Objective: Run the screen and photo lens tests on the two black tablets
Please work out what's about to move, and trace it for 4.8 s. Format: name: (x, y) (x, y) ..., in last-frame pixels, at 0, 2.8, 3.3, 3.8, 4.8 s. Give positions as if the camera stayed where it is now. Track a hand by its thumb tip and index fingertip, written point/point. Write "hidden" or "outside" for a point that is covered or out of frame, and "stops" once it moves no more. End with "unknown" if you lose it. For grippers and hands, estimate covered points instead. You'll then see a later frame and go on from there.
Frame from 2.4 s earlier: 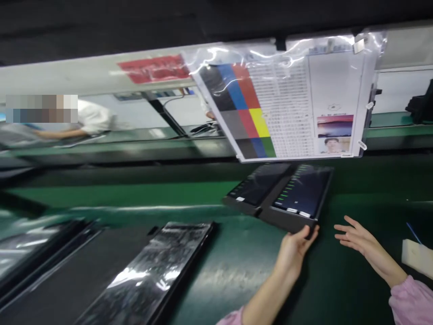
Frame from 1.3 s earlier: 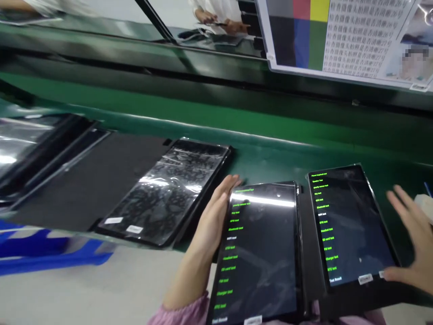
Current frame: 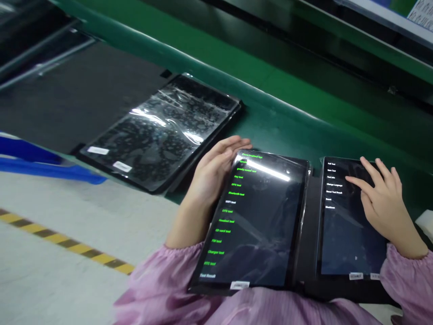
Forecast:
black tablet: (252, 221) (262, 224) (260, 227) (260, 227) (254, 219)
left hand: (235, 148)/(240, 139) (232, 240)/(215, 200) (273, 285)/(271, 216) (292, 217)/(291, 184) (217, 112)/(252, 136)

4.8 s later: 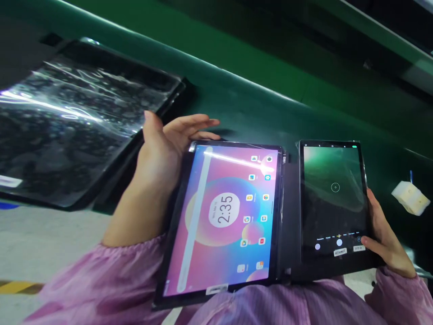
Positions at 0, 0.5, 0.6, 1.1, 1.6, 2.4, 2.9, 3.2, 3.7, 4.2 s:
black tablet: (222, 219) (223, 219) (222, 219) (220, 218) (222, 217) (220, 221) (220, 221) (226, 219) (230, 219) (232, 218)
white sponge block: (410, 198) (410, 198) (410, 198) (398, 189) (379, 192) (377, 193) (375, 193) (381, 196) (389, 201) (389, 201)
left hand: (135, 89)/(206, 122) (121, 91)/(198, 122) unknown
right hand: (359, 232)/(369, 192) (367, 228)/(374, 192) (385, 212)/(398, 186) (392, 199)/(421, 180) (341, 231)/(405, 191) unknown

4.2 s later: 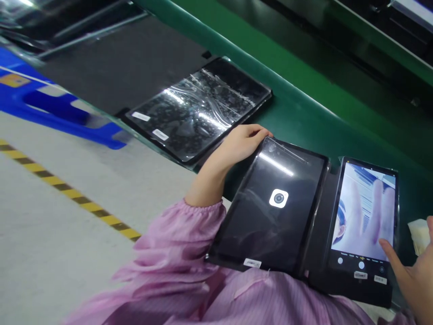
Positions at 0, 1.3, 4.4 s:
black tablet: (272, 206) (276, 207) outside
left hand: (267, 132)/(272, 139) (267, 133)/(267, 142) (339, 224)/(301, 120)
right hand: (380, 243)/(432, 216) (288, 232)/(284, 215) outside

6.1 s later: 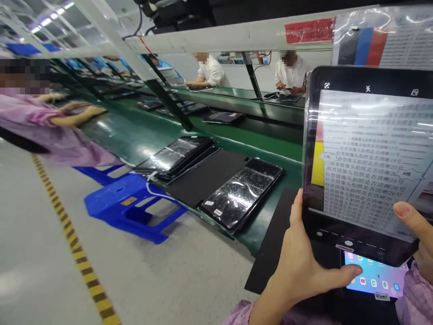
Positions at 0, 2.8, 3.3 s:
black tablet: (371, 167) (299, 237) (299, 238)
left hand: (358, 273)/(295, 191) (292, 296)/(299, 278) (281, 294)/(290, 278)

